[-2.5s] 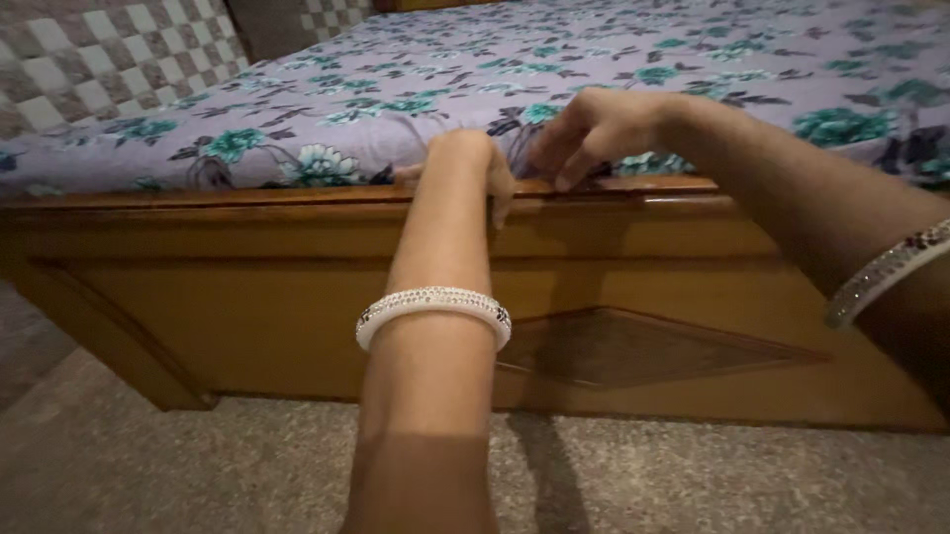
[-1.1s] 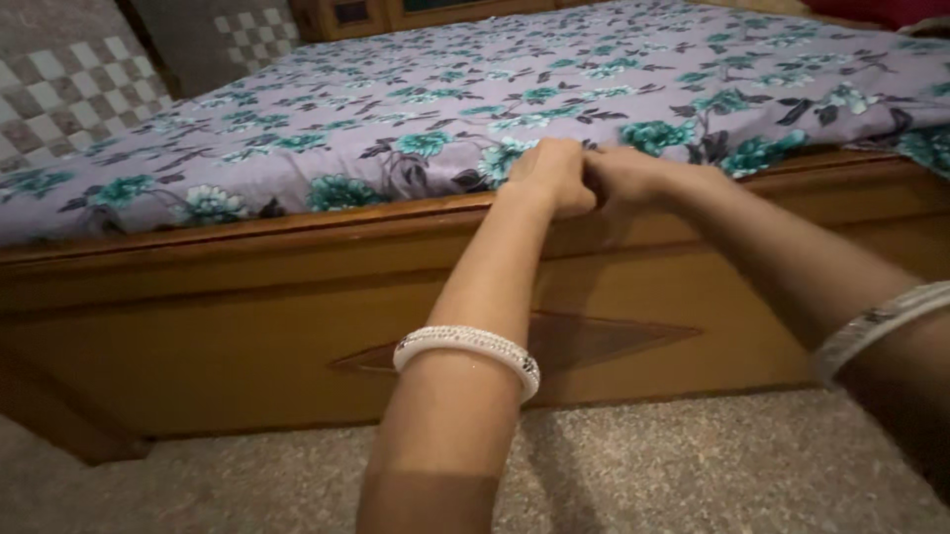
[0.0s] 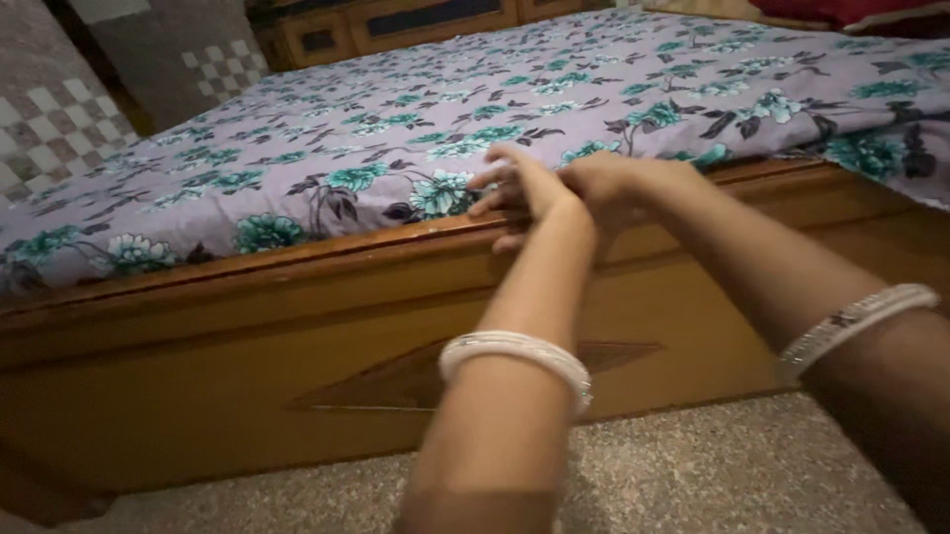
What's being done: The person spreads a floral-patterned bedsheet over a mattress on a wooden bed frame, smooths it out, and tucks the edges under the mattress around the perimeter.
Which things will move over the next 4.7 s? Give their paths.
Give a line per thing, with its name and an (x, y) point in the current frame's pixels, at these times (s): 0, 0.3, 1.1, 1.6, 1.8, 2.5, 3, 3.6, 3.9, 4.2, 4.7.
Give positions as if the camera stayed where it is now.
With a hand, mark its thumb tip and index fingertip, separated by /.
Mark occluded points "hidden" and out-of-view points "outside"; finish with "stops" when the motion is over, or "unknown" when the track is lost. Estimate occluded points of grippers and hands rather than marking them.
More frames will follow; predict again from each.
lavender floral bedsheet: (475, 113) (482, 100) (459, 103) (490, 96) (515, 88) (645, 63) (654, 74) (665, 73) (725, 52) (736, 71) (764, 91)
left hand: (507, 244)/(492, 223) (518, 202)/(499, 191) (538, 175)/(524, 168) (506, 173)/(494, 168) (501, 189)/(488, 183) (669, 128)/(669, 129) (836, 109)/(841, 86) outside outside outside outside
right hand: (584, 247)/(554, 203) (590, 239)/(557, 193) (560, 230)/(559, 167) (545, 202)/(552, 165) (544, 202)/(551, 172) (791, 116)/(753, 75) (921, 107)/(915, 88) outside outside outside outside

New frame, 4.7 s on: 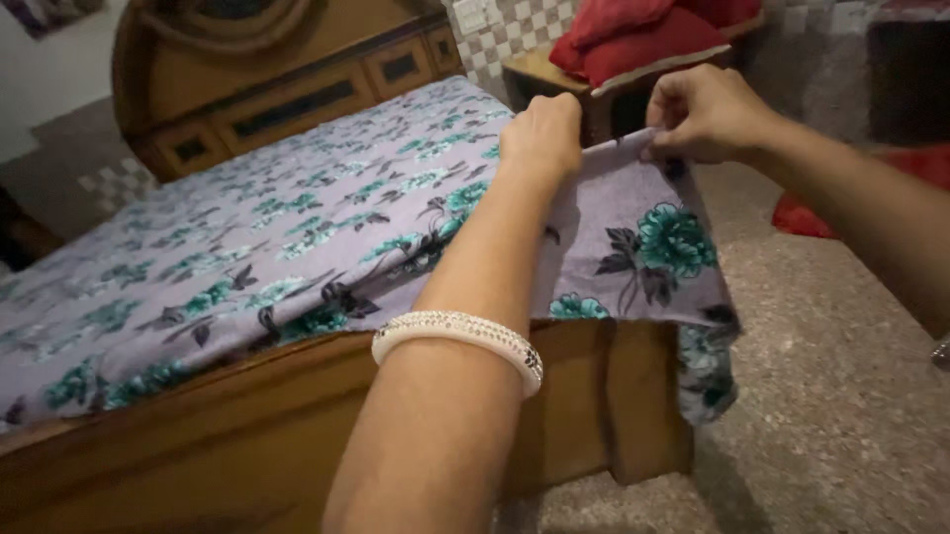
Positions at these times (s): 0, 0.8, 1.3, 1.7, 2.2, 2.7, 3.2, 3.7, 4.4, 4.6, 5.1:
lavender floral bedsheet: (341, 215) (311, 205) (324, 191) (346, 184) (334, 201) (290, 218) (221, 229) (186, 232) (160, 230) (179, 223) (165, 223)
left hand: (563, 136)/(565, 120) (594, 78)/(603, 69) (645, 157)/(656, 139) (652, 157)/(658, 147) (679, 202)/(675, 199) (531, 188)/(541, 186) (182, 324)/(182, 302) (156, 376)/(170, 356) (230, 344)/(235, 346) (249, 336)/(256, 335) (191, 356)/(182, 334)
right hand: (652, 155)/(666, 131) (721, 44)/(730, 50) (723, 161)/(718, 148) (700, 197)/(712, 185) (780, 204)/(748, 179) (615, 176)/(606, 158) (235, 361)/(225, 328) (219, 389)/(198, 338) (260, 381)/(265, 344) (283, 365)/(277, 332) (212, 354)/(190, 335)

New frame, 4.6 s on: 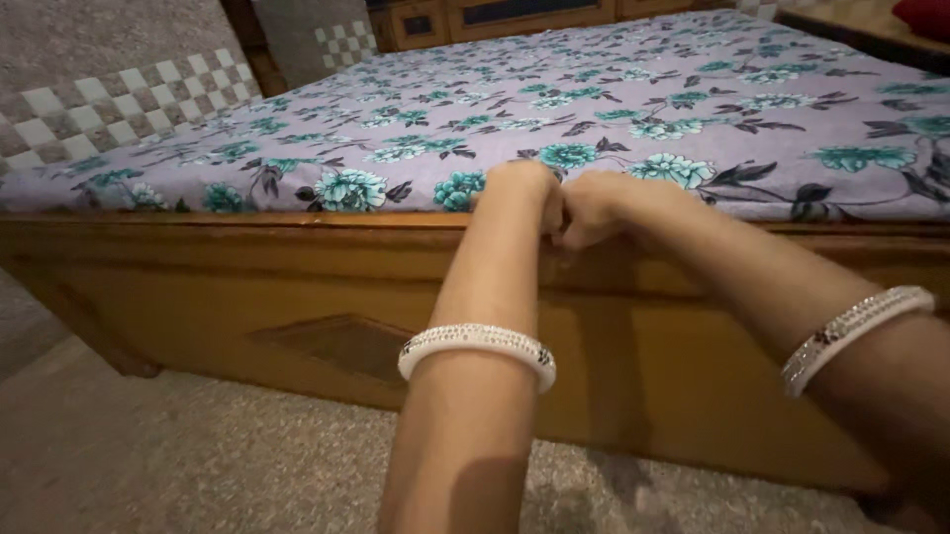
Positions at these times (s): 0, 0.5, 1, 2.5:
lavender floral bedsheet: (534, 101) (512, 99) (502, 111) (472, 109)
left hand: (545, 227)/(540, 229) (479, 226)/(473, 205) (471, 234)/(467, 213) (383, 206)/(368, 181)
right hand: (571, 265)/(562, 234) (506, 231)/(488, 208) (488, 267)/(492, 225) (379, 214)/(377, 188)

